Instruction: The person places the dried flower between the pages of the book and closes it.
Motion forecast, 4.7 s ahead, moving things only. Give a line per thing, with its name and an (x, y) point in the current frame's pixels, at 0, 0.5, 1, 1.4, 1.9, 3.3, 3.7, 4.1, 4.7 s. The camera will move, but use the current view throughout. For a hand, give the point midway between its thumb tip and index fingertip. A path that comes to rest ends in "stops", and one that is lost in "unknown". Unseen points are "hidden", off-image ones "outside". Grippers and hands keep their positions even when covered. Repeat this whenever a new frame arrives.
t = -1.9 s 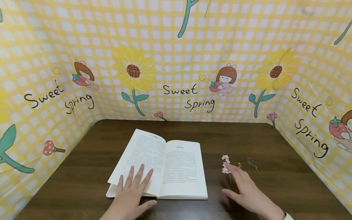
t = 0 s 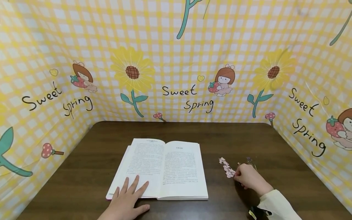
pink dried flower sprig: (227, 169) (225, 171) (226, 169) (226, 160) (221, 154) (189, 154) (185, 152) (182, 157) (183, 159)
right hand: (228, 178) (228, 178) (230, 176) (225, 171) (220, 165) (181, 162) (180, 157) (178, 161) (178, 163)

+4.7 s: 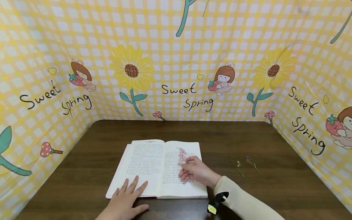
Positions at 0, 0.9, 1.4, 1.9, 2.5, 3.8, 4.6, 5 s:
right hand: (177, 162) (186, 171) (186, 181) (187, 185) (189, 185) (187, 176) (166, 184) (162, 190)

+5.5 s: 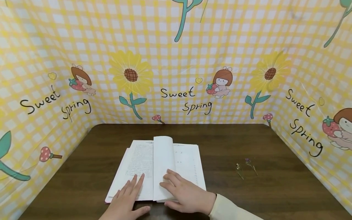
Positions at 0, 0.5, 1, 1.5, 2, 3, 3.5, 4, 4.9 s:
left hand: (143, 189) (143, 189) (144, 192) (144, 194) (142, 193) (138, 193) (136, 198) stops
right hand: (157, 193) (155, 198) (152, 209) (152, 213) (155, 215) (197, 186) (220, 176) (235, 172) (235, 172)

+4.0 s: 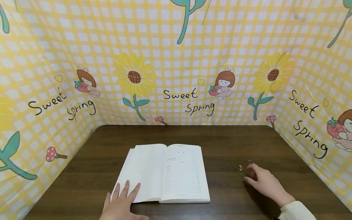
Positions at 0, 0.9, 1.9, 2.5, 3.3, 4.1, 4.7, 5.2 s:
small pale yellow dried flower: (241, 170) (241, 170) (241, 171) (238, 167) (207, 161) (179, 165) (176, 169) (177, 168)
right hand: (238, 173) (238, 174) (239, 175) (234, 173) (205, 167) (178, 170) stops

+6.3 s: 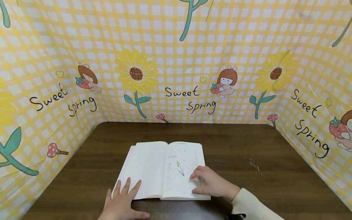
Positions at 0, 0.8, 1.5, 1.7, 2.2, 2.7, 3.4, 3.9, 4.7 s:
right hand: (185, 185) (189, 190) (191, 190) (192, 187) (194, 171) (191, 165) (172, 167) (162, 184) (148, 191)

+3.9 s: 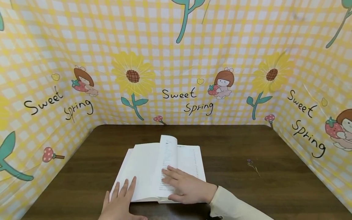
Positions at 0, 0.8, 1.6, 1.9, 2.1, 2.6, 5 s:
left hand: (136, 195) (142, 194) (142, 197) (140, 195) (139, 192) (134, 188) (136, 192)
right hand: (159, 187) (146, 195) (146, 185) (153, 184) (161, 183) (185, 176) unknown

